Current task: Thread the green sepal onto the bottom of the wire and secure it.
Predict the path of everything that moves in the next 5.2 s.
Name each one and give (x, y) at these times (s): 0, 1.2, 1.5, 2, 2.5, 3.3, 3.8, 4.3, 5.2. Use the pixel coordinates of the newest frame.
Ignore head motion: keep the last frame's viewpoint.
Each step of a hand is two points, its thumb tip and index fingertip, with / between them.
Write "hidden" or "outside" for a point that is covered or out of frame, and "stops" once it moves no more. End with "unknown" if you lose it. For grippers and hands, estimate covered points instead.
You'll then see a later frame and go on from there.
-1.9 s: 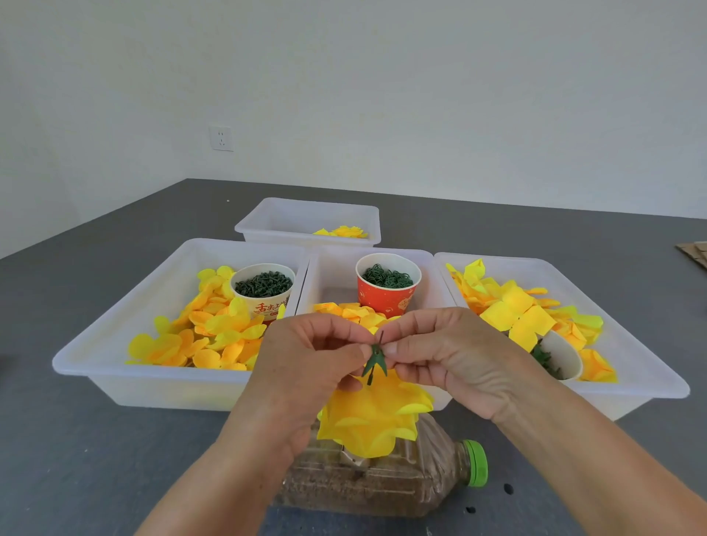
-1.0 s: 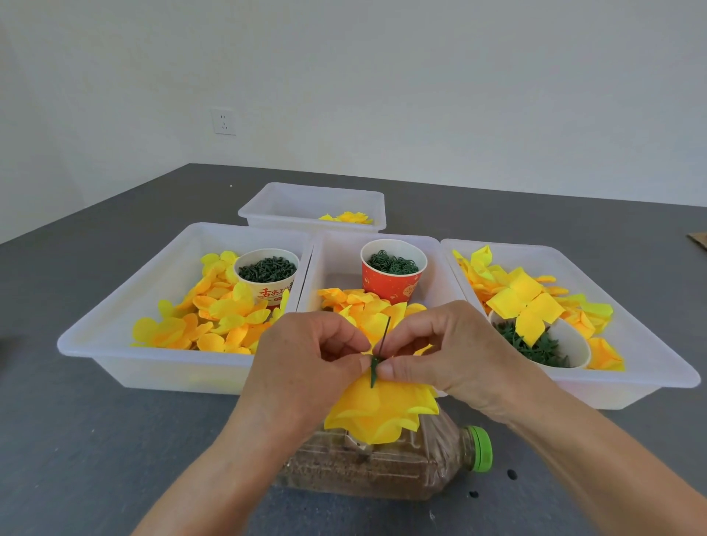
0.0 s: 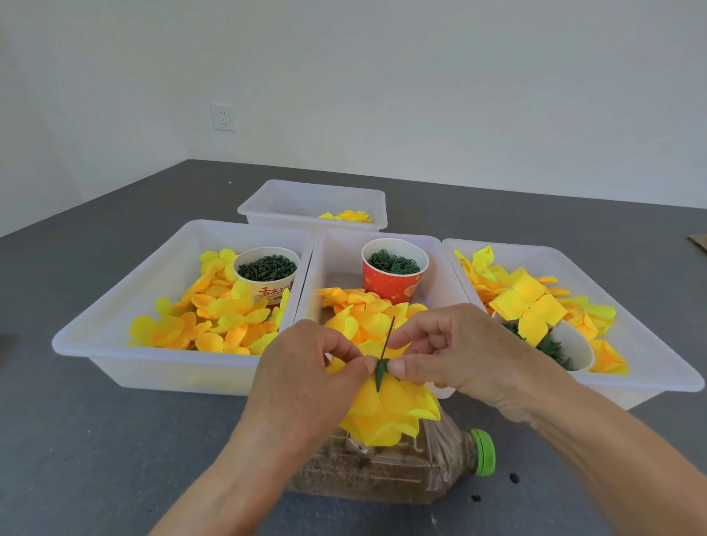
left hand: (376, 352)/(370, 364) (377, 364)/(370, 371) (375, 372)/(371, 376) (371, 371)/(370, 379) (372, 370)/(370, 370) (370, 368)/(372, 371) (373, 370)/(380, 371) (375, 368)/(374, 362) (377, 394)/(378, 360)
right hand: (379, 373)/(380, 355) (377, 363)/(394, 377) (381, 374)/(372, 363) (370, 378)/(371, 373) (392, 385)/(377, 367) (391, 379)/(385, 378) (370, 372)/(374, 372) (380, 378)/(375, 369) (383, 383)/(375, 371)

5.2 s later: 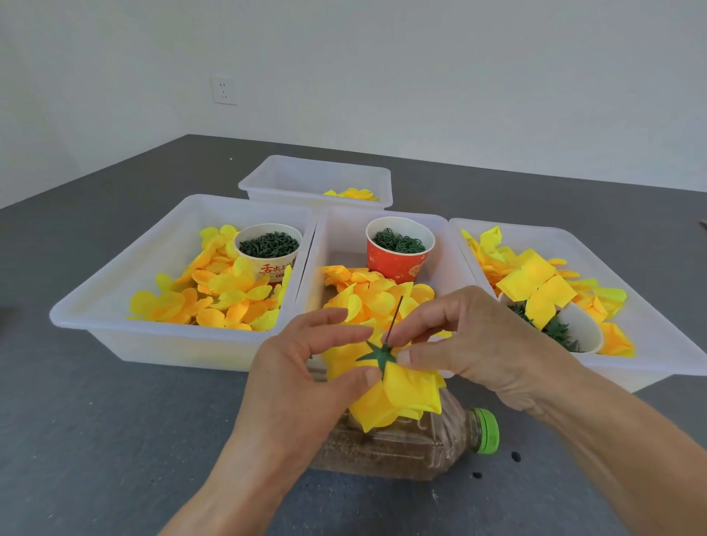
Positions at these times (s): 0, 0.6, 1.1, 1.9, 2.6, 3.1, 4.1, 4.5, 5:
left hand: (382, 372)/(384, 337) (377, 362)/(384, 349) (385, 357)/(383, 355) (397, 365)/(380, 354) (388, 355)/(393, 348) (379, 348)/(390, 340) (402, 380)/(392, 352) (394, 371)/(384, 362) (389, 360)/(380, 362)
right hand: (388, 361)/(380, 348) (373, 358)/(380, 355) (375, 360)/(384, 360) (380, 358)/(384, 359) (383, 354)/(382, 352) (372, 360)/(380, 352) (377, 353)/(378, 357) (378, 356)/(385, 362) (379, 356)/(387, 363)

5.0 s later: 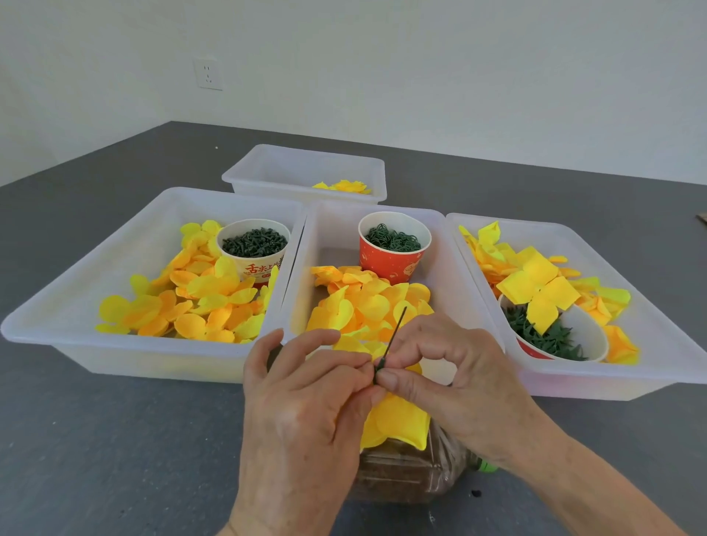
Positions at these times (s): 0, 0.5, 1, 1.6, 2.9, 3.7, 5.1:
yellow fabric rose: (391, 409) (391, 409) (372, 391) (373, 367) (372, 374) (379, 352) (512, 232)
green star-shaped sepal: (378, 370) (377, 368) (371, 371) (376, 347) (373, 359) (384, 331) hidden
left hand: (383, 381)/(373, 379) (387, 382)/(378, 378) (322, 362)/(341, 351) (292, 343)/(313, 344) (368, 407)/(367, 413) (385, 422)/(374, 389) (414, 378)/(370, 298)
right hand: (372, 375)/(381, 384) (367, 374)/(380, 382) (367, 364)/(376, 376) (376, 344)/(384, 346) (371, 352)/(382, 364) (383, 324)/(389, 334) (516, 247)/(484, 243)

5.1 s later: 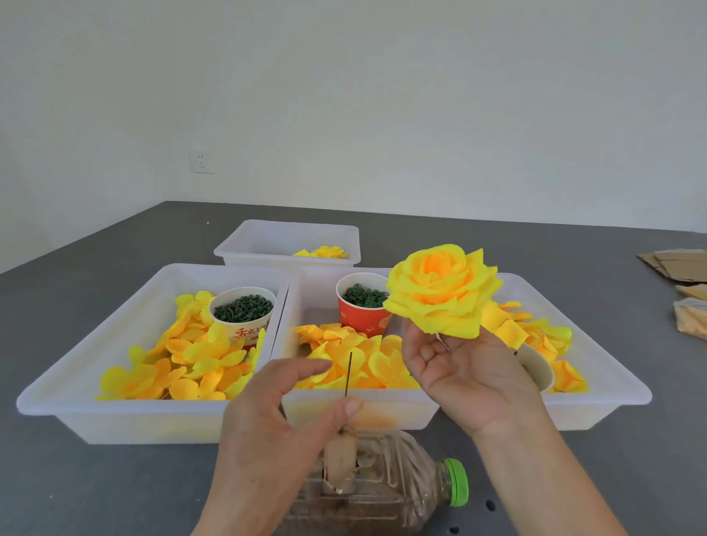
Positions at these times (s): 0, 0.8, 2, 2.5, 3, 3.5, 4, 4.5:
yellow fabric rose: (442, 290) (388, 262) (371, 291) (373, 286) (377, 285) (380, 278) stops
left hand: (370, 408)/(336, 348) (349, 256)/(352, 253) (344, 267)/(351, 258) (339, 276)/(351, 269) (346, 281)/(353, 275) (344, 280)/(342, 267) (352, 282)/(354, 290) (363, 281)/(361, 289)
right hand: (443, 302)/(423, 299) (378, 279)/(363, 269) (394, 300)/(357, 287) (386, 307)/(362, 294) (371, 306)/(365, 297) (373, 292)/(363, 279) (377, 293)/(371, 279) (373, 296)/(368, 283)

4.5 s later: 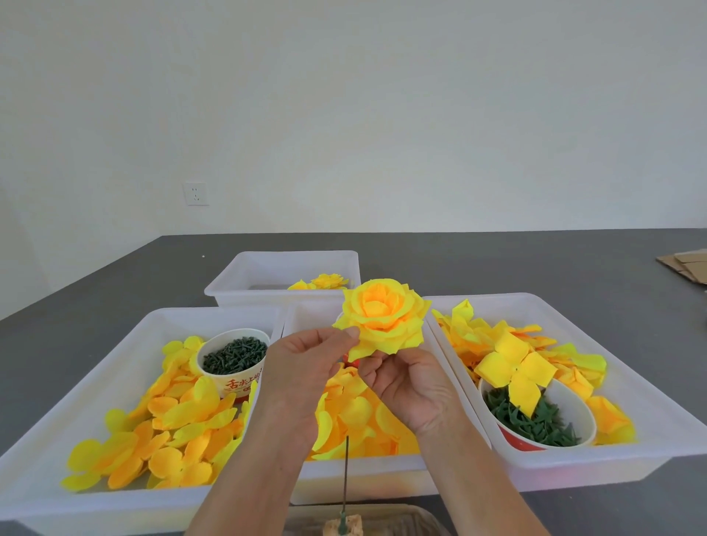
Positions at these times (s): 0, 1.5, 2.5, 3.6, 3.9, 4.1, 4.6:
yellow fabric rose: (382, 317) (381, 318) (380, 323) (364, 332) (357, 332) (356, 332) (381, 278)
left hand: (360, 328)/(358, 338) (340, 323)/(330, 330) (356, 330)/(356, 332) (339, 313)/(335, 304) (331, 305)/(330, 296) (325, 310)/(331, 307) (287, 298)/(298, 296)
right hand: (374, 341)/(367, 325) (368, 343)/(364, 321) (372, 336)/(358, 323) (360, 346)/(346, 332) (363, 356)/(340, 340) (357, 349)/(344, 341) (390, 304)/(383, 300)

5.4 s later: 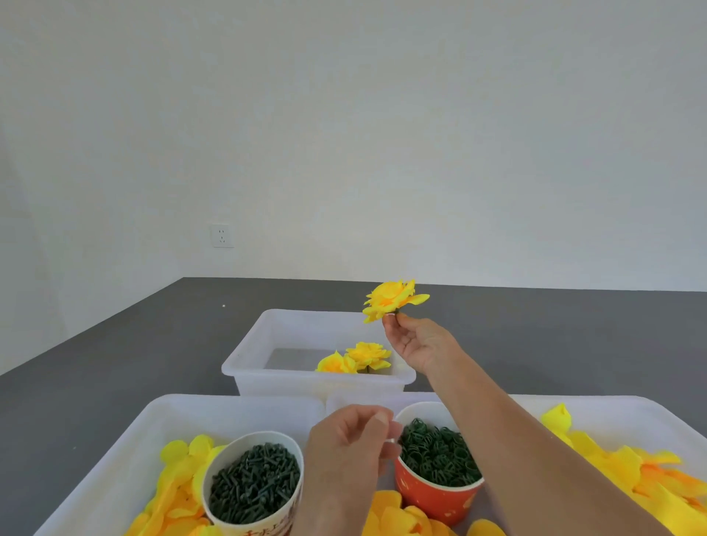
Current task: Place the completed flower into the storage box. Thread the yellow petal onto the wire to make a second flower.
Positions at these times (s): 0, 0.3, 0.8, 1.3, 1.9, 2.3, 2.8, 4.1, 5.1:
yellow fabric rose: (392, 300) (370, 312) (361, 343) (360, 347) (369, 365) stops
green star-shaped sepal: (395, 312) (378, 321) hidden hidden hidden hidden hidden hidden hidden
left hand: (380, 409)/(397, 414) (379, 422)/(397, 427) (370, 416)/(391, 427) (359, 414)/(380, 424) (327, 416)/(347, 415) (280, 446)/(301, 440) (218, 473)/(246, 465) (200, 476)/(223, 468) (307, 525)/(319, 532)
right hand: (391, 319)/(389, 316) (376, 330)/(375, 330) (369, 350)/(365, 349) (372, 347)/(371, 340) (381, 337)/(377, 348) (365, 422)/(381, 439) (257, 469)/(266, 475) (276, 460)/(260, 452) (313, 512)/(314, 515)

